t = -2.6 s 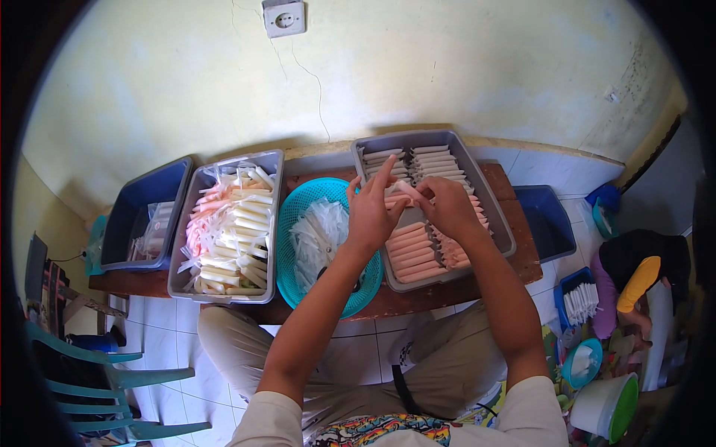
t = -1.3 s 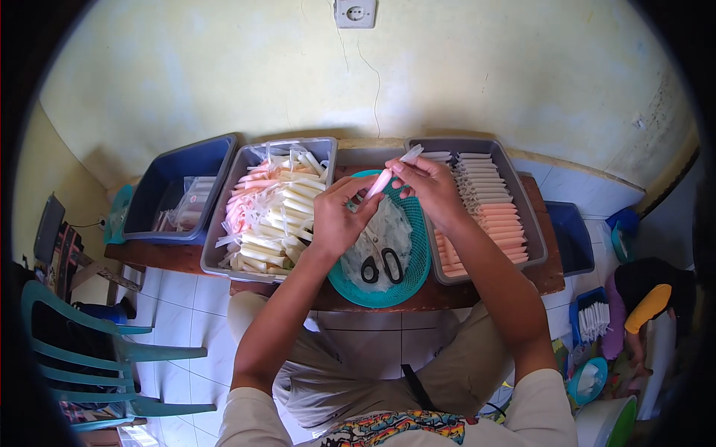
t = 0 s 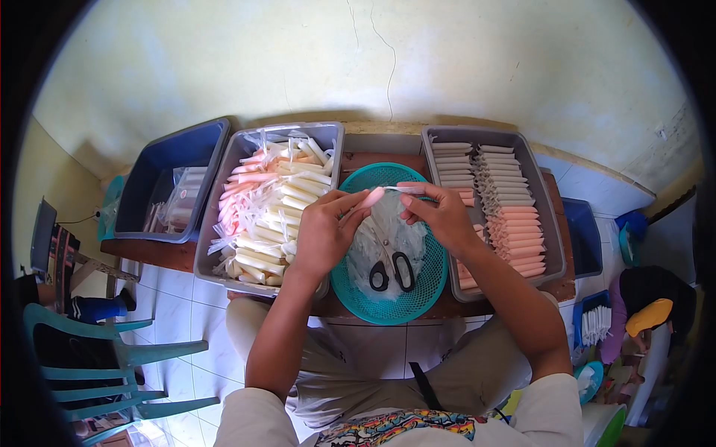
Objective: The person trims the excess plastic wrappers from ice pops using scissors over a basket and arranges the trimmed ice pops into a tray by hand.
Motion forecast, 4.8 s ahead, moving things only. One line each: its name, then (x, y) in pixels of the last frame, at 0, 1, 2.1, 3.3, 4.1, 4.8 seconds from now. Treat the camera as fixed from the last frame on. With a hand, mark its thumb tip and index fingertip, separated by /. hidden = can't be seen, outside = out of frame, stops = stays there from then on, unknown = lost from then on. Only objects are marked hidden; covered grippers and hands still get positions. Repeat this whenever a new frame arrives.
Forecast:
black-handled scissors: (388, 256) (380, 250) (406, 253) (398, 258) (382, 248) (376, 253)
pink ice pop: (370, 199) (359, 196) (366, 203) (368, 217) (368, 200) (370, 206)
left hand: (367, 213)/(368, 191) (358, 207)/(355, 189) (356, 214)/(361, 194) (359, 224)/(372, 211) (364, 213)/(361, 195) (366, 218)/(364, 201)
right hand: (404, 198)/(398, 189) (384, 275)/(394, 238) (390, 292)/(398, 221) (381, 281)/(396, 235) (372, 278)/(386, 232) (385, 268)/(382, 234)

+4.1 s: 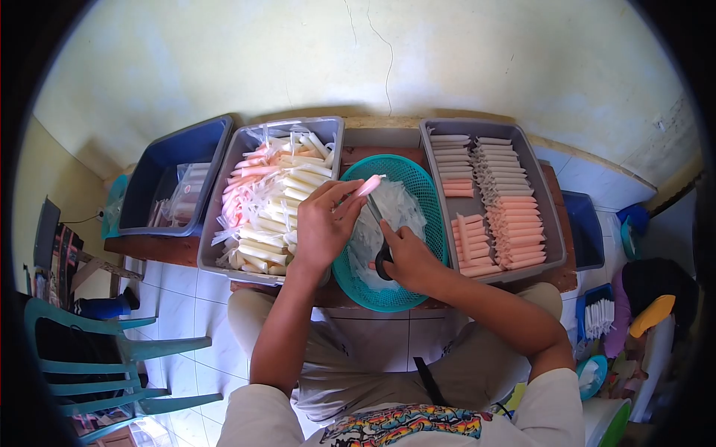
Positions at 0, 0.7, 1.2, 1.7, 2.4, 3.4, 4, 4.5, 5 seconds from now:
pink ice pop: (367, 187) (369, 192) (363, 189) (419, 209) (507, 223) (529, 246) (526, 246) (526, 247) hidden
left hand: (363, 200)/(360, 183) (365, 206)/(364, 188) (368, 206)/(357, 161) (415, 217)/(411, 180) (489, 227)/(489, 213) (506, 252)/(512, 243) (506, 255)/(512, 245) (511, 237)/(512, 227) (479, 218)/(483, 209)
right hand: (373, 267)/(386, 221) (386, 258)/(383, 225) (382, 252)/(384, 220) (426, 235)/(429, 223) (520, 228)/(519, 220) (544, 237)/(539, 241) (540, 242)/(538, 242) (531, 234)/(536, 218) (501, 219)/(505, 201)

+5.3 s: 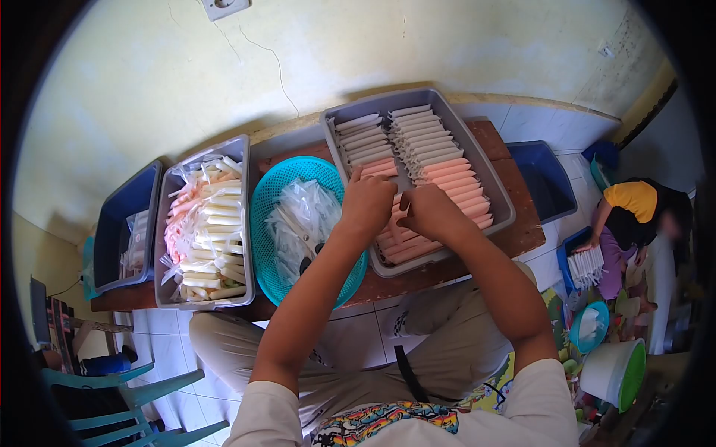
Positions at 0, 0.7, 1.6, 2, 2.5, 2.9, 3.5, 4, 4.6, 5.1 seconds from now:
pink ice pop: (395, 228) (395, 208) (289, 226) (247, 245) (246, 240) (248, 234) (228, 236) (230, 231) (220, 236) (215, 227)
left hand: (380, 196)/(390, 192) (380, 203)/(383, 203) (298, 226)/(306, 208) (270, 245)/(273, 224) (266, 245)/(270, 226) (269, 242)/(271, 222) (256, 242)/(253, 219) (253, 235)/(246, 219) (246, 236)/(240, 224) (236, 230)/(234, 218)
right hand: (401, 222)/(404, 207) (404, 223)/(410, 213) (329, 220)/(326, 207) (301, 229)/(297, 220) (310, 216)/(310, 210) (319, 201)/(314, 193) (311, 189)/(305, 180) (310, 270)/(307, 230) (316, 266)/(310, 223) (308, 274)/(301, 212)

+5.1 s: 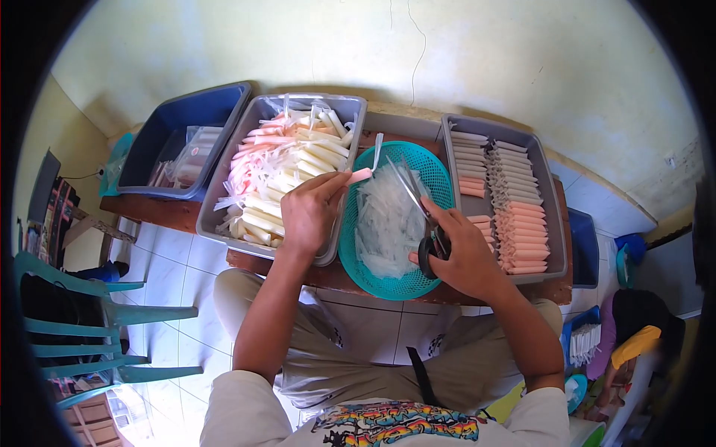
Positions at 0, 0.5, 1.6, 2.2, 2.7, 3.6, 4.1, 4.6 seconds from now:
black-handled scissors: (426, 223) (413, 225) (412, 231) (412, 232) (410, 233) (402, 222) (391, 226) (386, 233)
pink ice pop: (358, 177) (369, 188) (369, 190) (368, 187) (370, 190) (372, 183) (375, 187) (378, 187)
left hand: (344, 187)/(348, 174) (354, 194)/(358, 182) (355, 197)/(359, 186) (351, 195)/(357, 183) (350, 196)/(360, 185) (356, 193)/(363, 177) (362, 199)/(371, 178) (375, 202)/(377, 168)
right hand: (413, 259)/(426, 198) (402, 264)/(410, 207) (399, 265)/(410, 215) (400, 258)/(406, 210) (400, 258)/(406, 210) (388, 248)/(406, 206) (389, 252)/(400, 208) (391, 253)/(398, 214)

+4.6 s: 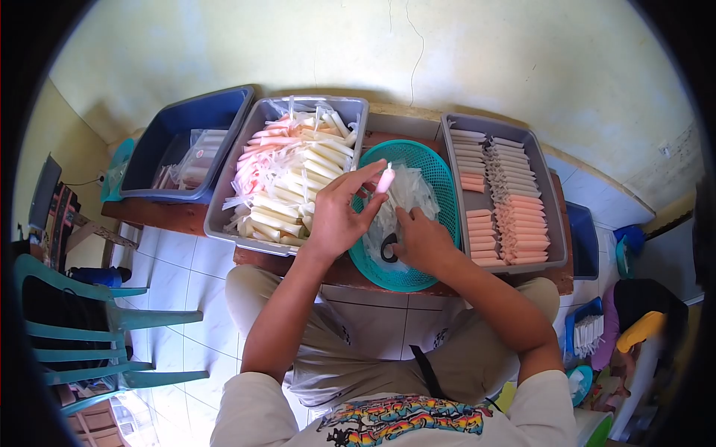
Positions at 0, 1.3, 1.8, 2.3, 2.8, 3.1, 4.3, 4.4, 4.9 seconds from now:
pink ice pop: (385, 181) (538, 229) (536, 245) (535, 248) (535, 249) (534, 249) (539, 249) (539, 249) hidden
left hand: (383, 196)/(384, 163) (520, 232)/(520, 219) (516, 251)/(517, 242) (515, 255)/(519, 246) (514, 251)/(518, 243) (514, 249)/(517, 243) (524, 231)/(526, 220) (525, 224)/(527, 213) (493, 209)/(497, 203)
right hand: (397, 247)/(403, 209) (545, 236)/(547, 226) (545, 250)/(545, 246) (542, 248)/(541, 246) (543, 252)/(543, 245) (540, 253)/(543, 241) (547, 221)/(552, 208) (547, 217)/(551, 203) (513, 220)/(517, 200)

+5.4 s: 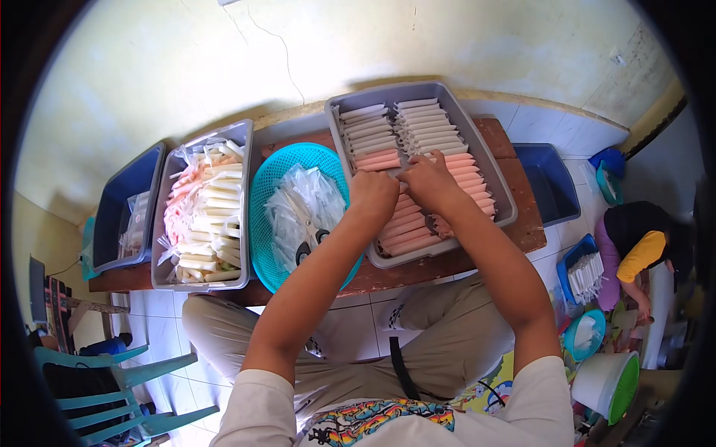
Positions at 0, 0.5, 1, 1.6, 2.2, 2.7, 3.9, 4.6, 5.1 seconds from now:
pink ice pop: (401, 186) (402, 189) (403, 191) (397, 178) (326, 191) (253, 187) (250, 211) (237, 207) (230, 206)
left hand: (382, 194)/(383, 196) (383, 199)/(381, 201) (383, 197)/(381, 197) (389, 179)/(388, 168) (342, 166)/(337, 150) (292, 179)/(286, 162) (281, 215)/(280, 190) (266, 213)/(260, 189) (259, 207)/(252, 186)
right hand: (412, 185)/(401, 181) (415, 189)/(411, 189) (412, 190)/(407, 188) (396, 185)/(397, 176) (344, 183)/(343, 165) (291, 165)/(292, 147) (309, 171)/(309, 175) (306, 172)/(306, 166) (300, 255)/(311, 225)

